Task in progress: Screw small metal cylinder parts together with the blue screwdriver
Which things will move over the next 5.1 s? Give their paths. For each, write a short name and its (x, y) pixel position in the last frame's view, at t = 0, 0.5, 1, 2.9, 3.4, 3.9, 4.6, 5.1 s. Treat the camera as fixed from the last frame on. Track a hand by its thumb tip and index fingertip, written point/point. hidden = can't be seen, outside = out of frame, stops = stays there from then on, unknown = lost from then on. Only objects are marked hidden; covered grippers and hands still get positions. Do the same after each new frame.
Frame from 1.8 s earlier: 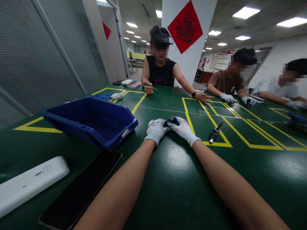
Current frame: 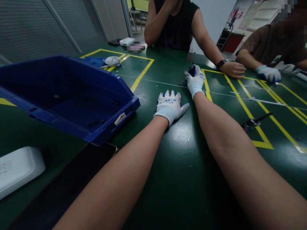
black and silver cylinder assembly: (192, 70) (191, 79) stops
metal cylinder with shaft: (252, 123) (252, 123) (252, 123) (252, 123) (252, 123) (252, 123) (221, 127) (205, 139)
black cylindrical housing: (245, 133) (245, 133) (245, 133) (245, 133) (245, 133) (245, 133) (206, 129) (189, 115)
left hand: (189, 104)/(180, 94) (189, 104)/(180, 95) (190, 104)/(180, 95) (188, 117)/(180, 106) (192, 122)/(183, 109) (192, 122)/(184, 109) (230, 153)/(221, 133) (196, 100)/(199, 102)
right hand: (187, 71)/(190, 67) (189, 63)/(194, 60) (197, 54)/(198, 56) outside outside (285, 142)/(289, 131) (225, 134)/(225, 129) (204, 158)/(206, 140)

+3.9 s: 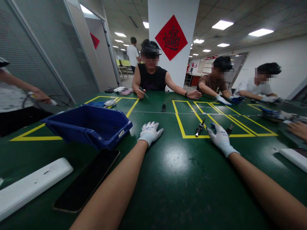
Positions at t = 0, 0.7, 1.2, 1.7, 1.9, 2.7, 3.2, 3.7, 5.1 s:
metal cylinder with shaft: (201, 127) (181, 130) (171, 136) (163, 143) (163, 143) (163, 143) (163, 143) (160, 141) (160, 140)
black cylindrical housing: (198, 132) (176, 135) (163, 127) (149, 119) (150, 120) (147, 120) hidden hidden (153, 116)
left hand: (163, 129)/(159, 124) (182, 139)/(179, 132) (159, 116)/(163, 118) (147, 115)/(154, 114) (147, 115)/(152, 114) (141, 115)/(150, 115) (145, 112)/(150, 114) (155, 116)/(156, 116) (149, 111)/(158, 111)
right hand: (208, 129)/(211, 124) (180, 131)/(182, 130) (169, 144)/(171, 136) (181, 130)/(182, 123) (188, 129)/(189, 121) (176, 130)/(174, 128) (170, 136)/(167, 128) (164, 137)/(163, 127) (164, 145)/(165, 141)

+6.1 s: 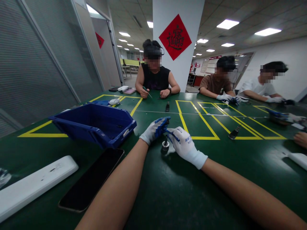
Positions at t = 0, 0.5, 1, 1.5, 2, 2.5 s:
metal cylinder with shaft: (165, 146) (165, 143) (165, 141) (168, 140) stops
right hand: (170, 136)/(167, 132) (162, 141)/(161, 134) (163, 150)/(167, 142) (164, 145)/(168, 139) (164, 143)/(169, 137) (139, 188)/(145, 176)

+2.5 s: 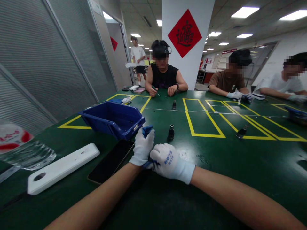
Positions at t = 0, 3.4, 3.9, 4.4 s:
left hand: (156, 130)/(153, 127) (164, 144)/(167, 140) unknown
right hand: (145, 171)/(151, 162) (166, 145)/(166, 147) (165, 145)/(162, 145) (167, 143)/(168, 145)

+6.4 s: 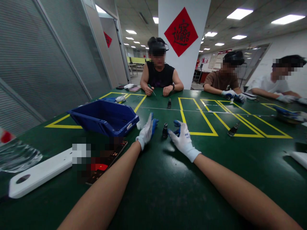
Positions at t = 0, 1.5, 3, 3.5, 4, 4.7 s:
metal cylinder with shaft: (165, 134) (167, 103) stops
black cylindrical housing: (166, 130) (168, 101) stops
left hand: (156, 124)/(158, 116) (168, 115)/(163, 111) (167, 115)/(163, 112) (167, 115)/(163, 112) (167, 116)/(163, 111) (166, 119)/(163, 116)
right hand: (169, 132)/(175, 123) (166, 105)/(168, 103) unknown

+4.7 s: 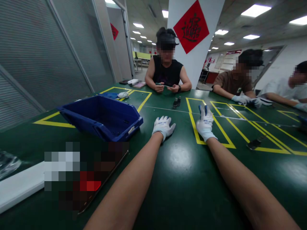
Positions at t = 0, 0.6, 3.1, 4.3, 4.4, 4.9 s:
black cylindrical housing: (255, 144) hidden (285, 148) (285, 146) (281, 148) (278, 147)
left hand: (176, 124)/(171, 119) (191, 144)/(184, 124) (188, 143)/(182, 133) stops

